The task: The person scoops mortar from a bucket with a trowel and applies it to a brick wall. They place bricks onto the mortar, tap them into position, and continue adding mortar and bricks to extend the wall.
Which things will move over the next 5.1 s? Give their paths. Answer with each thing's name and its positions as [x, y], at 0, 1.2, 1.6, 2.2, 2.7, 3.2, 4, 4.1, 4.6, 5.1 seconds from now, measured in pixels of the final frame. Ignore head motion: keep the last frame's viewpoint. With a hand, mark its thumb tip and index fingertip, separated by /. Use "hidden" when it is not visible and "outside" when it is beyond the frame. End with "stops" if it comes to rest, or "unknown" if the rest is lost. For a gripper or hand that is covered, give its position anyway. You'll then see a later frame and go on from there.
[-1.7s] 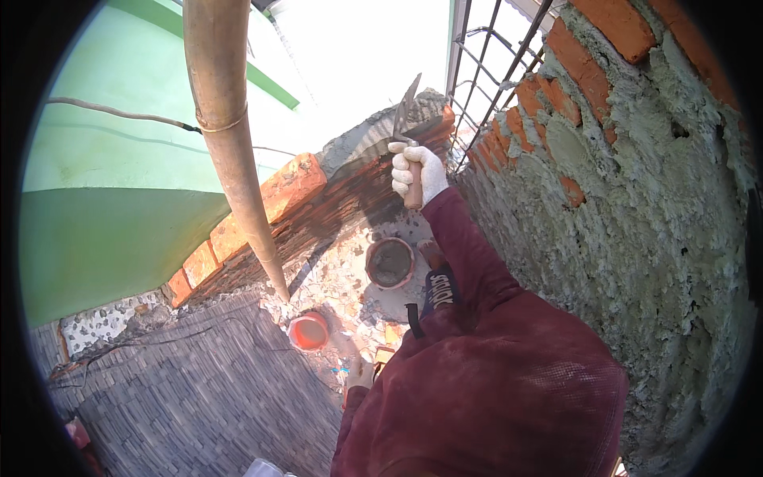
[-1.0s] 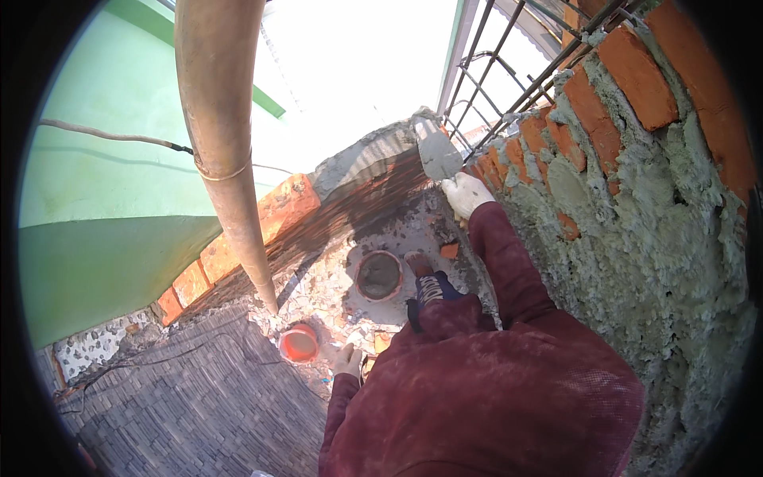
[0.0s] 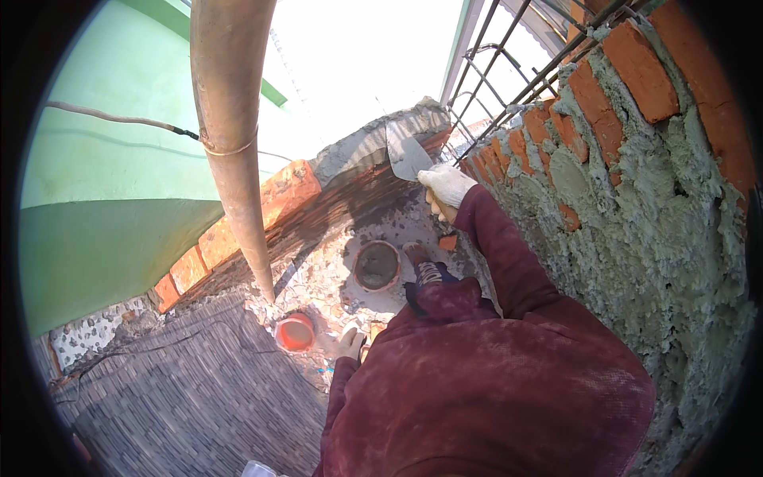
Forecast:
steel trowel with wooden handle: [414, 165] [419, 97] [409, 120] [441, 150] [435, 183] [387, 247] [372, 291] [378, 304] [427, 337] [417, 347]
whole orange brick: hidden hidden hidden hidden hidden [438, 442] [438, 442] [438, 442] [438, 442] [441, 425]
left hand: [360, 334]/[355, 329] [378, 324]/[378, 320] [361, 344]/[361, 339] [375, 359]/[373, 353] [397, 369]/[396, 366] [435, 373]/[436, 372] [470, 381]/[473, 386] [471, 394]/[473, 405] [449, 428]/[449, 448] [443, 426]/[444, 420]
right hand: [423, 174]/[425, 189] [439, 101]/[437, 92] [431, 149]/[439, 139] [445, 175]/[449, 170] [440, 201]/[430, 207] [396, 252]/[403, 255] [387, 290]/[389, 284] [394, 303]/[397, 297] [440, 344]/[443, 337] [431, 353]/[433, 347]

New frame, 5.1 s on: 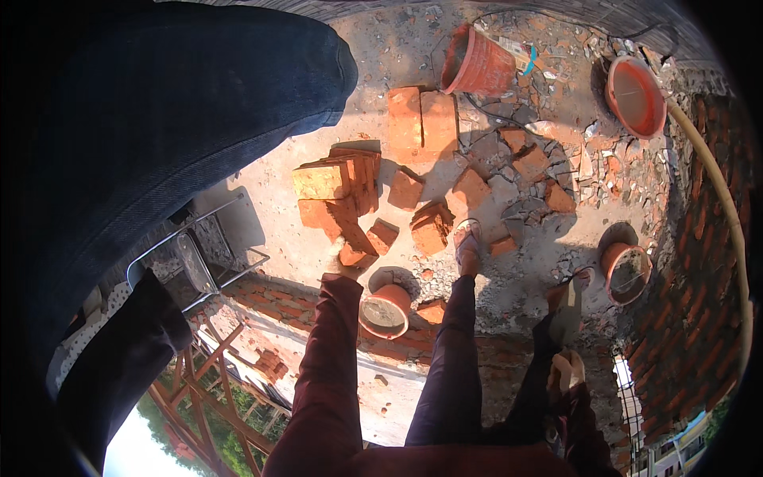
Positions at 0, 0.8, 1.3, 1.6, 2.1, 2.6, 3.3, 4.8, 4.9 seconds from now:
steel trowel with wooden handle: [565, 324] [696, 421] [645, 463] [645, 470] [607, 470] [619, 460] [659, 468] [682, 441] [682, 437]
whole orange brick: [352, 240] [673, 443] [667, 448] [667, 455] [677, 439] [677, 425] [685, 425] stops
left hand: [345, 239]/[352, 232] [669, 454]/[666, 418] [650, 455]/[684, 428] [660, 444]/[683, 442] [678, 424]/[679, 435] [677, 408]/[682, 417] [690, 407]/[699, 412] stops
right hand: [557, 357]/[560, 358] [674, 442]/[688, 415] [655, 453]/[657, 442] [650, 460]/[647, 454] [602, 466]/[599, 463] [609, 465]/[605, 463] [642, 475]/[642, 471] [667, 450]/[671, 446] [667, 444]/[671, 440]

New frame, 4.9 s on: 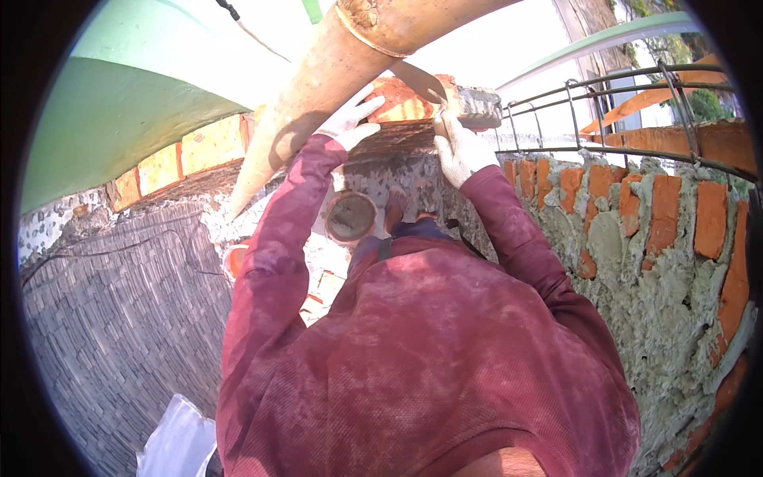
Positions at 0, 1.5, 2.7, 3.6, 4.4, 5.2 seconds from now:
steel trowel with wooden handle: [429, 91] [423, 66] [390, 143] [380, 195] [368, 302] [375, 311]
right hand: [440, 139]/[445, 111] [446, 66]/[434, 56] [423, 166]/[426, 152] [410, 198]/[410, 196] [392, 321]/[394, 316] [390, 339]/[394, 335]

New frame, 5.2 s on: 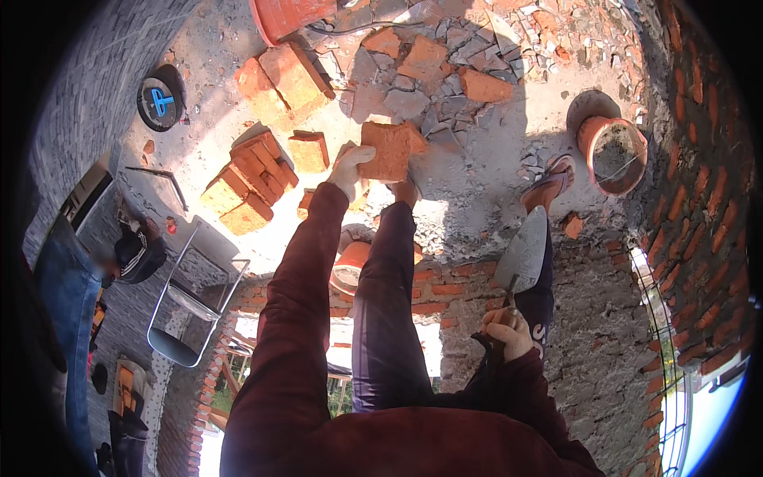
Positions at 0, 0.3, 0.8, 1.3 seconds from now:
steel trowel with wooden handle: [520, 265] [671, 312] [703, 393] [682, 423]
broken orange half brick: [385, 151] [486, 318] [684, 402] [691, 424]
left hand: [370, 149]/[374, 137] [477, 308]/[509, 261] [714, 390]/[713, 363] unknown
right hand: [493, 328]/[498, 326] [592, 397]/[589, 364] [674, 421]/[682, 401] [681, 430]/[684, 408]

